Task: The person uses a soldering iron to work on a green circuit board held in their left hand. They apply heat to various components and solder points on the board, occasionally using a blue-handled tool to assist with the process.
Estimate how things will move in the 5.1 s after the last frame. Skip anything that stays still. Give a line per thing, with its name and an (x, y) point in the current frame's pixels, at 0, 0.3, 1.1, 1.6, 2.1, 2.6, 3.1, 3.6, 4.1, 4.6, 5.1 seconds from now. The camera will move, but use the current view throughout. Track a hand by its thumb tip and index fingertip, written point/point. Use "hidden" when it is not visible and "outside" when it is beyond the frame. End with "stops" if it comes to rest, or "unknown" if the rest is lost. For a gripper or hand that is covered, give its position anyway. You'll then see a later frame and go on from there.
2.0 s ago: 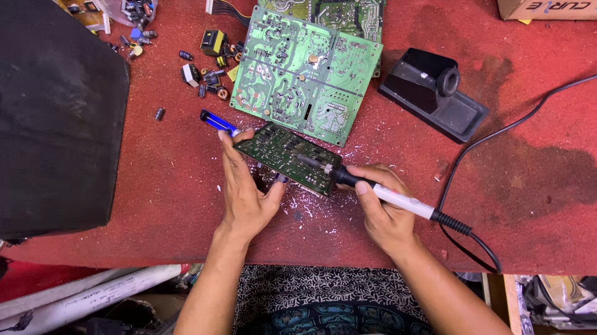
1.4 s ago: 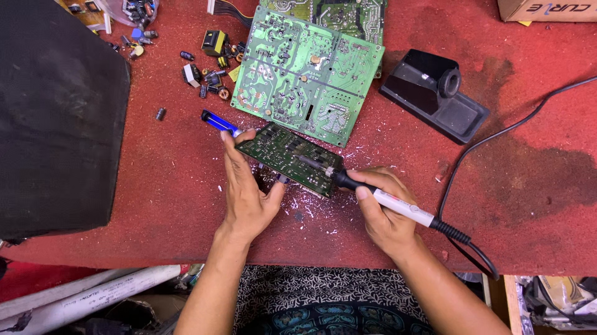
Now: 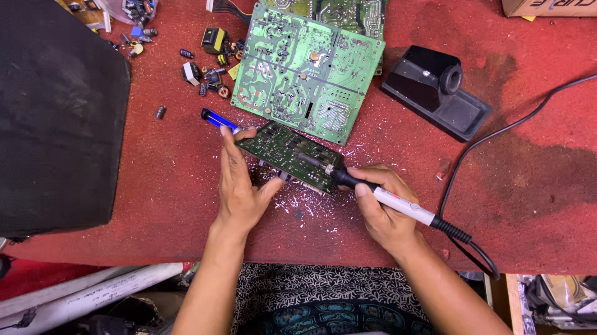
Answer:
white and black soldering iron: (380, 194) (378, 195) (379, 194) (378, 193) (378, 196) (378, 195) (381, 192) (379, 193) (369, 196) (363, 208) (366, 202)
left hand: (285, 173)/(225, 127) (288, 172)/(224, 126) (292, 176)/(221, 127) (293, 178)/(222, 127) (291, 179)/(223, 129) (296, 183)/(223, 131) (287, 178)/(222, 130) (286, 176)/(222, 131) stops
right hand: (359, 183)/(351, 172) (358, 183)/(352, 171) (358, 183)/(351, 172) (356, 182)/(347, 172) (355, 188)/(350, 178) (356, 186)/(351, 175) (359, 182)/(350, 173) (360, 183)/(350, 174) (350, 182)/(340, 172) (345, 194)/(336, 181) (345, 193)/(348, 174)

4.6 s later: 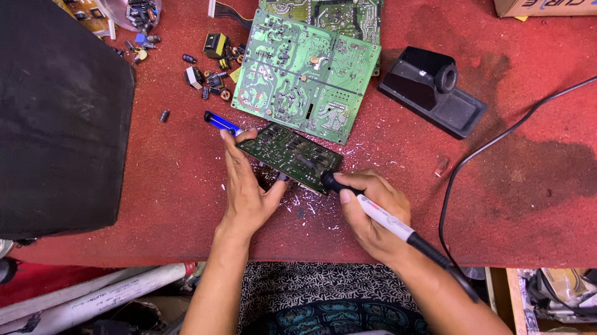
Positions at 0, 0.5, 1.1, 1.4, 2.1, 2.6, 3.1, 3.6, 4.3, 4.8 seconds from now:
white and black soldering iron: (364, 202) (367, 197) (397, 160) (387, 171) (383, 179) (383, 177) (384, 179) (386, 180) (386, 179) (383, 176)
left hand: (285, 174)/(225, 131) (284, 176)/(224, 133) (295, 180)/(224, 130) (289, 175)/(222, 129) (287, 174)/(225, 130) (286, 176)/(225, 132) (286, 176)/(226, 131) (289, 177)/(225, 129) (292, 180)/(226, 129) (318, 200)/(225, 132)
right hand: (346, 189)/(337, 177) (346, 189)/(349, 171) (389, 157)/(377, 148) (375, 163)/(365, 159) (369, 170)/(361, 163) (370, 170)/(358, 161) (368, 170)/(358, 161) (370, 170)/(359, 162) (367, 170)/(358, 162) (356, 169)/(356, 161)

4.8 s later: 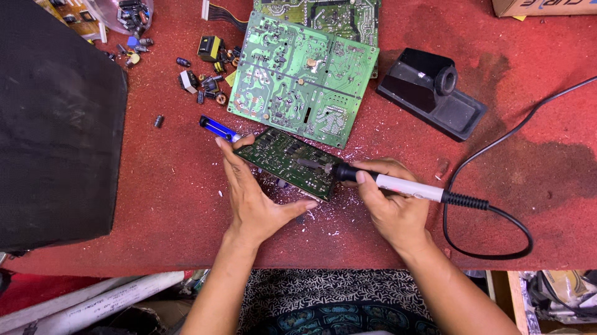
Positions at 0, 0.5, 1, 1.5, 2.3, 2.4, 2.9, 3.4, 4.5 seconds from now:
white and black soldering iron: (383, 181) (383, 175) (380, 159) (385, 154) (388, 158) (389, 158) (388, 166) (383, 190) (386, 188)
right hand: (356, 175)/(356, 166) (352, 171)/(350, 164) (349, 157)/(350, 155) (350, 153)/(348, 153) (364, 150)/(355, 151) (366, 149)/(356, 149) (362, 157)/(354, 161) (361, 182)/(356, 179) (361, 180)/(355, 177)

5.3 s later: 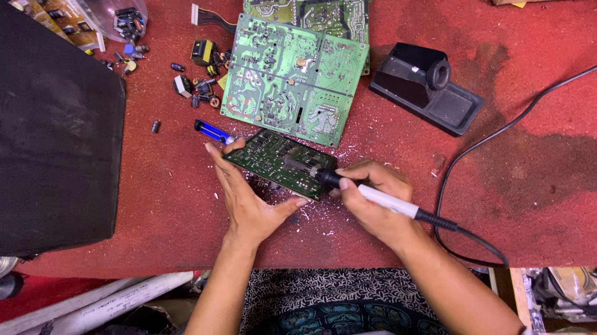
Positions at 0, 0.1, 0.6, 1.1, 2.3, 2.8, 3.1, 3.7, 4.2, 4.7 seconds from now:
white and black soldering iron: (365, 192) (375, 191) (374, 190) (376, 189) (385, 170) (380, 182) (375, 191) stops
right hand: (343, 182)/(341, 177) (350, 182)/(346, 178) (350, 180)/(346, 177) (353, 180)/(349, 177) (364, 156)/(355, 165) (350, 169)/(348, 179) (350, 181)/(350, 186) (352, 180)/(352, 185) (354, 179)/(350, 177) (353, 178)/(349, 178)

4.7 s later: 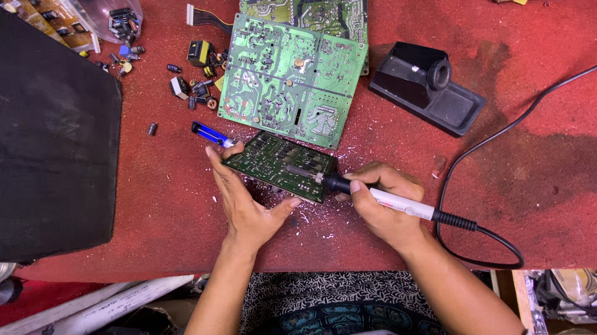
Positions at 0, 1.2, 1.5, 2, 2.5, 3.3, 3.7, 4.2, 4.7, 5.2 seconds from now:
small dark green circuit board: hidden (289, 167) (305, 151) stops
white and black soldering iron: (375, 195) (397, 161) (407, 138) (405, 160) (409, 170) (404, 180) (404, 180) (405, 184) (399, 199) (400, 199)
right hand: (352, 182)/(349, 182) (373, 148)/(367, 154) (386, 124)/(381, 135) (370, 157)/(378, 140) (387, 156)/(381, 153) (370, 168)/(374, 162) (372, 167)/(376, 161) (372, 171)/(377, 167) (365, 182)/(370, 179) (367, 184)/(373, 184)

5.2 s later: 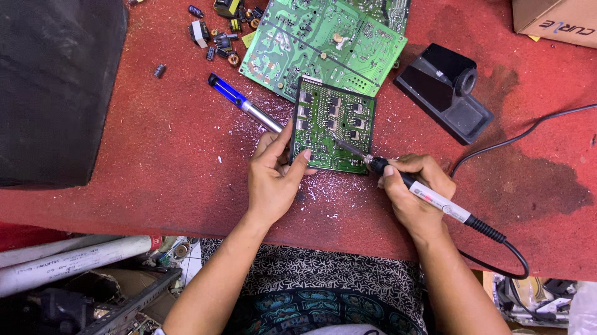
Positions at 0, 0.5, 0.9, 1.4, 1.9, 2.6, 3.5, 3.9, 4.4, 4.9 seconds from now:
white and black soldering iron: (417, 188) (416, 190) (413, 190) (414, 191) (413, 191) (407, 198) (410, 198) (424, 180) stops
right hand: (387, 170)/(393, 170) (391, 168)/(395, 165) (386, 168)/(393, 165) (388, 169)/(394, 166) (388, 170)/(393, 168) (379, 172)/(388, 172) (382, 169)/(392, 170) (392, 158)/(396, 160) (394, 156)/(399, 157) (391, 160)/(396, 162)

